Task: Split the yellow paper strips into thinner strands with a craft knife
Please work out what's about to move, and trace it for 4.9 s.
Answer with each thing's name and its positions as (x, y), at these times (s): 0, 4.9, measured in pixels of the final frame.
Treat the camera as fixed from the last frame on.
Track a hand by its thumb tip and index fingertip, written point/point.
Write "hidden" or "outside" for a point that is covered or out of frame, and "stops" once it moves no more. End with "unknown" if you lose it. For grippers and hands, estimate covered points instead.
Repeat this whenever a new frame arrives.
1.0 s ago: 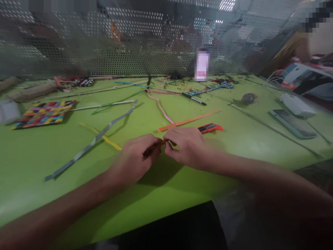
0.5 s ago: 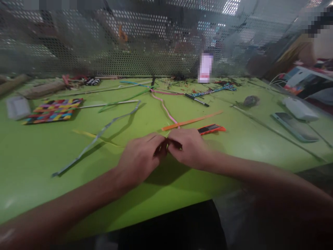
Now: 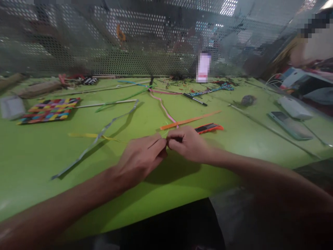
orange craft knife: (206, 129) (167, 130)
right hand: (167, 142)/(174, 149) (163, 153)/(165, 152)

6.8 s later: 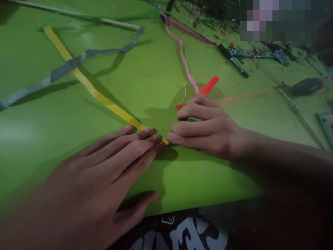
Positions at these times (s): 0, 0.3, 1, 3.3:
yellow paper strip: hidden hidden (103, 93) outside
orange craft knife: (198, 99) (199, 101) (201, 92) (223, 107)
right hand: (174, 135)/(174, 137) (176, 137)/(173, 137) (185, 125)/(176, 125) (180, 131)/(179, 138)

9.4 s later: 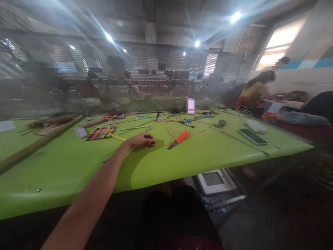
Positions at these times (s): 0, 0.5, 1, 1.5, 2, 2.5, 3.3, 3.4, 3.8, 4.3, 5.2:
yellow paper strip: (123, 139) (122, 139) (131, 130) (140, 139) (160, 159) (177, 204) (182, 215) (183, 213) (184, 216) (175, 174) (172, 182)
orange craft knife: (178, 140) (178, 140) (178, 140) (175, 141) (176, 144) (173, 164) (177, 163) (178, 163) (188, 151) (195, 181) (200, 179)
left hand: (154, 142)/(154, 142) (155, 141)/(154, 142) (153, 135)/(153, 135) (150, 129)/(148, 129) (154, 141)/(154, 145) (166, 165)/(166, 167) (171, 165)/(172, 167) (171, 166)/(172, 169) (175, 168)/(177, 171) (173, 165)/(172, 165) (170, 189)/(175, 184)

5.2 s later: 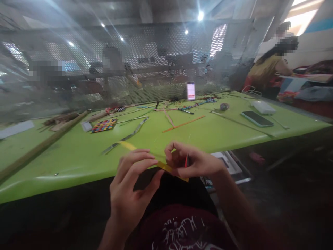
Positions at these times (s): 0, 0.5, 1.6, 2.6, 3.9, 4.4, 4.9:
yellow paper strip: (159, 164) (156, 203) (147, 213) (148, 214) (150, 214) (148, 210) (150, 212)
orange craft knife: (187, 161) (184, 155) (170, 161) (170, 162) (185, 158) (181, 159) (225, 146)
left hand: (158, 170)/(159, 165) (165, 171)/(166, 171) (162, 163)/(163, 163) (163, 164)/(164, 164) (165, 160)/(165, 164) (165, 160)/(166, 162) (153, 155)/(152, 158)
right hand: (171, 173)/(169, 159) (166, 158)/(168, 150) (160, 159)/(169, 165) (159, 159)/(168, 167) (168, 154)/(171, 159) (166, 159)/(166, 160) (212, 135)/(215, 137)

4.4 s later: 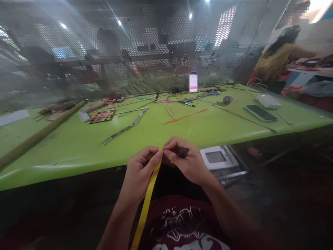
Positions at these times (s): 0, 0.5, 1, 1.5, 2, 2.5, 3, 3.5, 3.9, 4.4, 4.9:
yellow paper strip: (147, 201) (149, 203) (147, 194) (138, 155) (145, 138) (113, 139) (132, 141) (133, 140) (126, 145) (119, 143) (125, 142)
orange craft knife: (182, 152) (228, 140) (245, 177) (181, 183) (176, 168) (176, 168) (176, 169) (173, 174) stops
left hand: (165, 152)/(166, 155) (152, 147)/(152, 151) (141, 142)/(136, 142) (108, 122)/(102, 125) (160, 154)/(163, 154) (161, 163)/(160, 164) (162, 168)/(164, 167) (162, 174)/(163, 172) (163, 172)/(163, 171) (165, 175)/(164, 166) (164, 175)/(164, 166)
right hand: (166, 151)/(166, 153) (215, 128)/(218, 130) (243, 165)/(242, 153) (164, 184)/(168, 189) (159, 163)/(166, 168) (160, 163)/(163, 169) (167, 170)/(174, 177) (169, 171)/(172, 176) stops

